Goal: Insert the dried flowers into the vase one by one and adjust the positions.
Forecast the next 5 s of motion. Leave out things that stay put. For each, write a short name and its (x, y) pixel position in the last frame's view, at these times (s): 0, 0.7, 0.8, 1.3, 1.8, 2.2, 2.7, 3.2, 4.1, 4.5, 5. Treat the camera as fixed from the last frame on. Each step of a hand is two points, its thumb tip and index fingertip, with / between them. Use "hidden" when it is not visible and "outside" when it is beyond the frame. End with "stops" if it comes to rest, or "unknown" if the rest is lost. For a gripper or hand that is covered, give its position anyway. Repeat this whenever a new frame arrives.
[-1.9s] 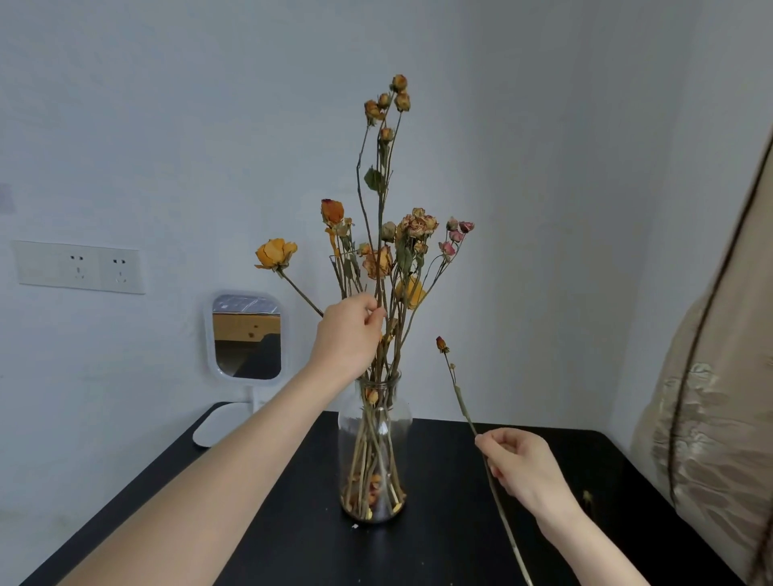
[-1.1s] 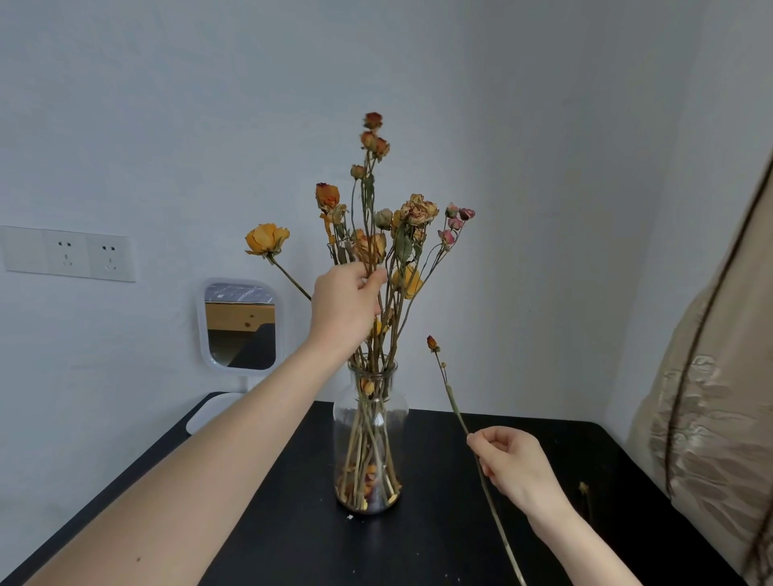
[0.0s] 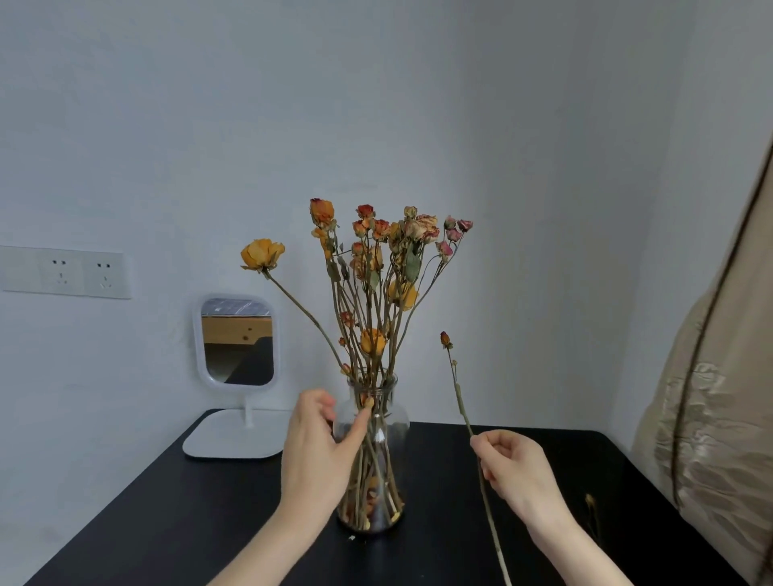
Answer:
dried red rosebud stem: (476, 449) (501, 312) (493, 310) (425, 328) (396, 341) (382, 380) (377, 394) stops
thin dried stem with small yellowish bud: (598, 532) (598, 532) (598, 532) (598, 532) (598, 532) (598, 532) (598, 532) (598, 532) (598, 532) outside (591, 575)
left hand: (374, 412)/(345, 396) (398, 402)/(364, 374) (400, 400)/(362, 375) (398, 400)/(353, 380) (397, 399)/(351, 378) (395, 400)/(354, 383) (396, 401)/(359, 378) (396, 402)/(358, 381) (395, 402)/(357, 384) (395, 402)/(358, 386) (397, 406)/(351, 378)
right hand: (471, 436)/(467, 451) (498, 309)/(491, 317) (485, 308)/(478, 315) (422, 328)/(421, 331) (398, 330)/(396, 328) (375, 370)/(380, 369) (370, 371)/(378, 372) (375, 365)/(383, 369) (499, 478)/(506, 459) (586, 570)/(624, 584) (561, 514)/(566, 530)

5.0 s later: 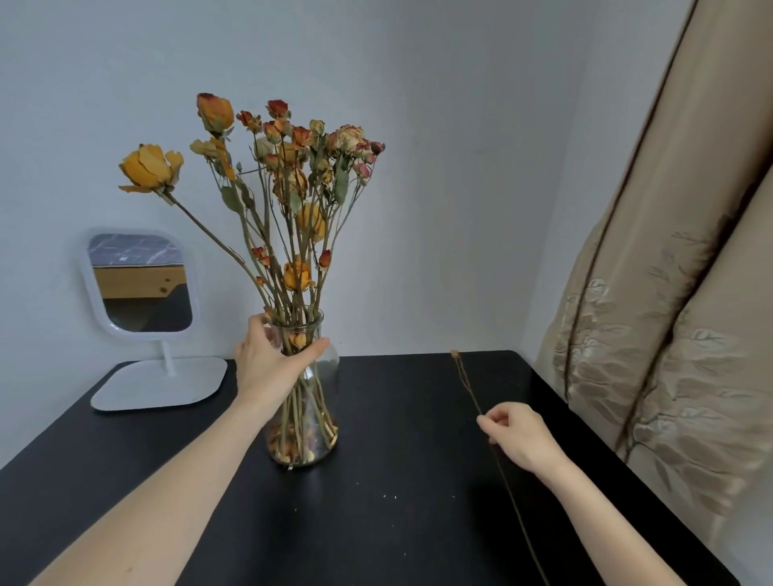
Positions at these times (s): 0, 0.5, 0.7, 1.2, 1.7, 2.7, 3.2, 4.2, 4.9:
clear glass vase: (301, 396) (285, 399) (278, 402) (274, 398) (273, 396) (275, 399) stops
thin dried stem with small yellowish bud: (498, 459) (386, 289) (371, 241) (379, 202) (349, 193) (320, 217) (282, 246) (279, 267) (271, 267)
left hand: (327, 337)/(278, 314) (313, 348)/(278, 305) (300, 352)/(281, 320) (305, 341)/(273, 308) (307, 346)/(283, 320) (310, 344)/(284, 325) (310, 344)/(285, 328) stops
right hand: (476, 416)/(479, 428) (396, 274)/(389, 284) (387, 231)/(379, 241) (401, 205)/(391, 213) (374, 201)/(365, 209) (346, 217)/(341, 229) (307, 239)/(311, 253) (304, 261)/(308, 267) (303, 263)/(303, 265)

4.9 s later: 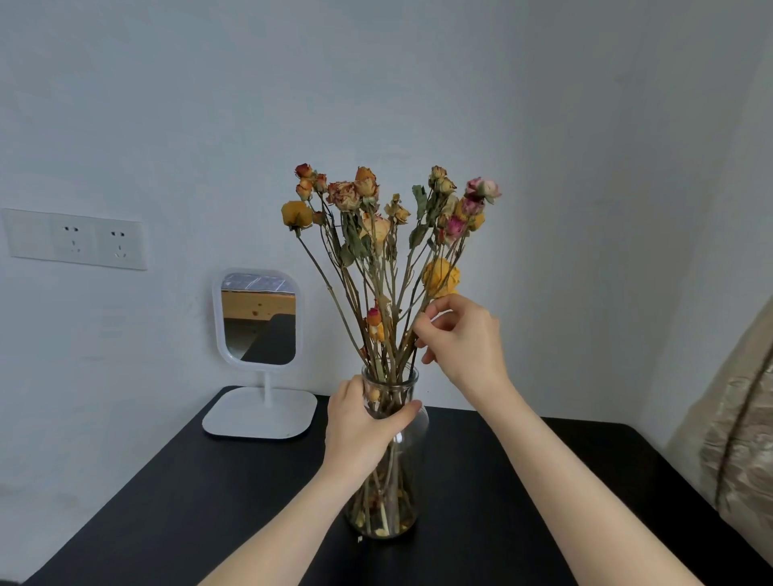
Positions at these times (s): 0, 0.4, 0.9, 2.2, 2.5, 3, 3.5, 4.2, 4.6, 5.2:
clear glass vase: (385, 459) (384, 460) (384, 461) (392, 463) (392, 463) (392, 463) (392, 463) (406, 463) stops
thin dried stem with small yellowish bud: (413, 332) (405, 377) (405, 381) hidden hidden hidden hidden hidden hidden hidden
bunch of dried roses: (389, 290) (389, 290) (389, 290) (403, 290) (402, 304) (401, 299) (400, 299) (415, 298) stops
left hand: (421, 399)/(387, 382) (419, 399)/(389, 384) (421, 399)/(389, 381) (388, 355)/(396, 351) (397, 378)/(393, 362) (400, 358)/(396, 344) (406, 412)/(400, 372) (425, 392)/(393, 360) (414, 365)/(408, 353) (418, 360)/(414, 352)
right hand: (420, 317)/(421, 321) (411, 362)/(408, 365) (413, 355)/(413, 359) (408, 355)/(405, 358) (407, 376)/(406, 350) (406, 366)/(404, 349) (396, 383)/(411, 359) (426, 366)/(432, 348) (425, 355)/(421, 369) (426, 349)/(426, 368)

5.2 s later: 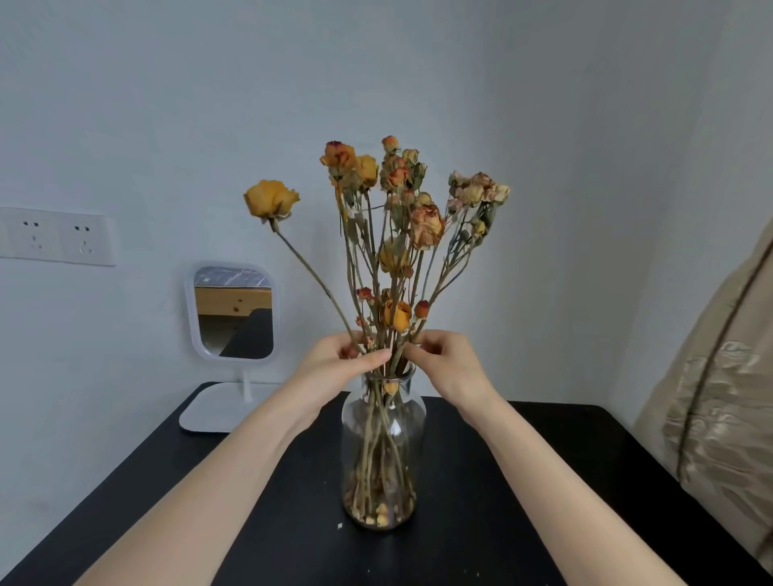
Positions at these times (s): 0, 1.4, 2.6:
clear glass vase: (382, 451) (388, 386) (388, 373)
bunch of dried roses: (391, 284) (396, 251) (392, 264)
left hand: (393, 349)/(389, 341) (405, 412)/(378, 356) (400, 399)/(374, 358)
right hand: (401, 338)/(400, 356) (379, 342)/(385, 324) (378, 339)/(385, 323)

